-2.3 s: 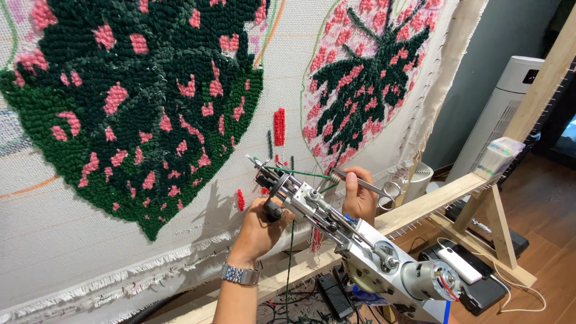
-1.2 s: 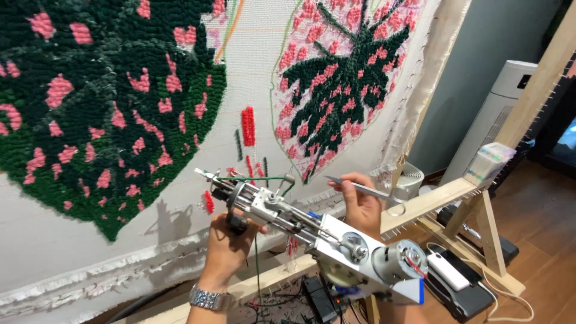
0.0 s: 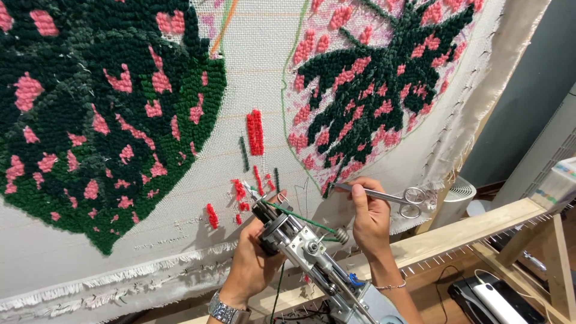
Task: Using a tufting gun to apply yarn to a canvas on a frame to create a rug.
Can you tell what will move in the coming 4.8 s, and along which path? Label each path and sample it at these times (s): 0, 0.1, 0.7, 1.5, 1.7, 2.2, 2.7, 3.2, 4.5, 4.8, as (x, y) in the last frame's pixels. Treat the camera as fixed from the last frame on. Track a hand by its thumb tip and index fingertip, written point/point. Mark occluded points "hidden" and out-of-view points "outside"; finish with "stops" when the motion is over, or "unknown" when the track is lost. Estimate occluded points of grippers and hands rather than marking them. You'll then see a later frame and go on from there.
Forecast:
metal scissors: (383, 196) (383, 196) (387, 198) (388, 200) (388, 200) (380, 201) (385, 201) (381, 205) (367, 201) (360, 197)
left hand: (289, 251)/(278, 212) (292, 250)/(281, 215) (293, 249)/(282, 206) (296, 250)/(284, 204) (296, 251)/(284, 202) (297, 250)/(284, 199) (297, 248)/(286, 198) (302, 249)/(290, 204) (301, 253)/(284, 197) (296, 254)/(280, 197)
right hand: (356, 189)/(350, 186) (355, 188)/(350, 185) (360, 190)/(354, 187) (362, 191)/(357, 187) (359, 191)/(353, 188) (351, 193)/(347, 187) (357, 193)/(352, 190) (346, 194)/(342, 189) (340, 197)/(338, 192) (335, 192)/(336, 187)

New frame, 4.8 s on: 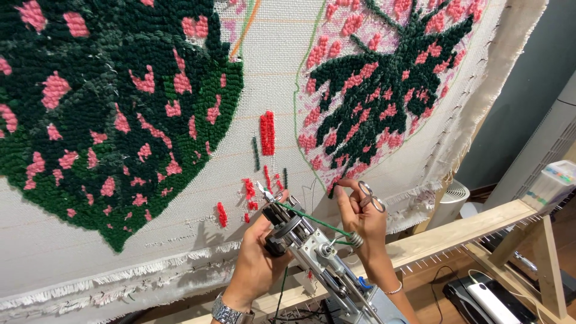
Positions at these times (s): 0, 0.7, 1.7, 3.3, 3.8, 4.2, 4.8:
silver tufting gun with blue handle: (347, 286) (344, 288) (343, 291) (468, 271) (538, 272) outside (531, 279)
metal scissors: (364, 194) (397, 193) (379, 228) hidden hidden hidden hidden
left hand: (303, 250)/(286, 195) (295, 244)/(286, 199) (296, 252)/(289, 214) (352, 248)/(346, 232) (433, 263)/(413, 235) (443, 267)/(431, 234) (434, 278)/(402, 246)
right hand: (339, 190)/(340, 185) (367, 189)/(362, 190) (373, 238)/(395, 242) outside/(462, 307) outside unknown

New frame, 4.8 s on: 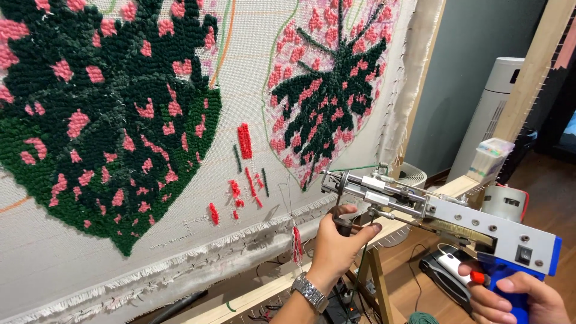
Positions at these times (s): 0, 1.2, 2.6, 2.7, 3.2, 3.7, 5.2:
silver tufting gun with blue handle: (445, 219) (435, 216) (429, 219) (429, 220) (430, 217) (426, 209) (430, 221)
left hand: (376, 228)/(356, 213) (361, 227)/(334, 204) (323, 247)/(339, 225) (339, 255)/(351, 222) (349, 243)/(361, 230) (349, 233)/(356, 223) (365, 249)/(356, 248)
right hand: (505, 283)/(464, 271) (499, 283)/(457, 268) (494, 281)/(451, 264) (492, 281)/(450, 264) (485, 277)/(452, 271) (481, 267)/(441, 251) (486, 289)/(450, 265)

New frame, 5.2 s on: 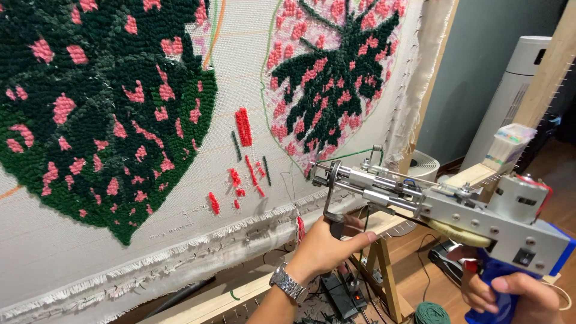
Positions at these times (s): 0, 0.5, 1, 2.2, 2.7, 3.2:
silver tufting gun with blue handle: (441, 212) (431, 248) (422, 241) (422, 243) (425, 243) (405, 233)
left hand: (370, 240)/(361, 239) (359, 241)/(346, 245) (353, 241)/(338, 246) (352, 241)/(336, 247) (353, 242)/(336, 247) (334, 230)/(313, 240)

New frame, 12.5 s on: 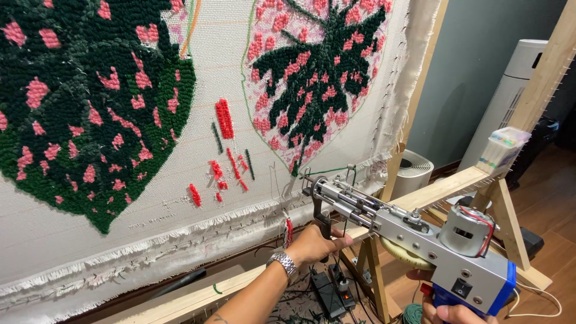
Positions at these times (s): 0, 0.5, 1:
silver tufting gun with blue handle: (409, 238) (405, 236) (390, 224)
left hand: (352, 242)/(341, 243) (351, 243)/(347, 240) (333, 226)/(331, 224)

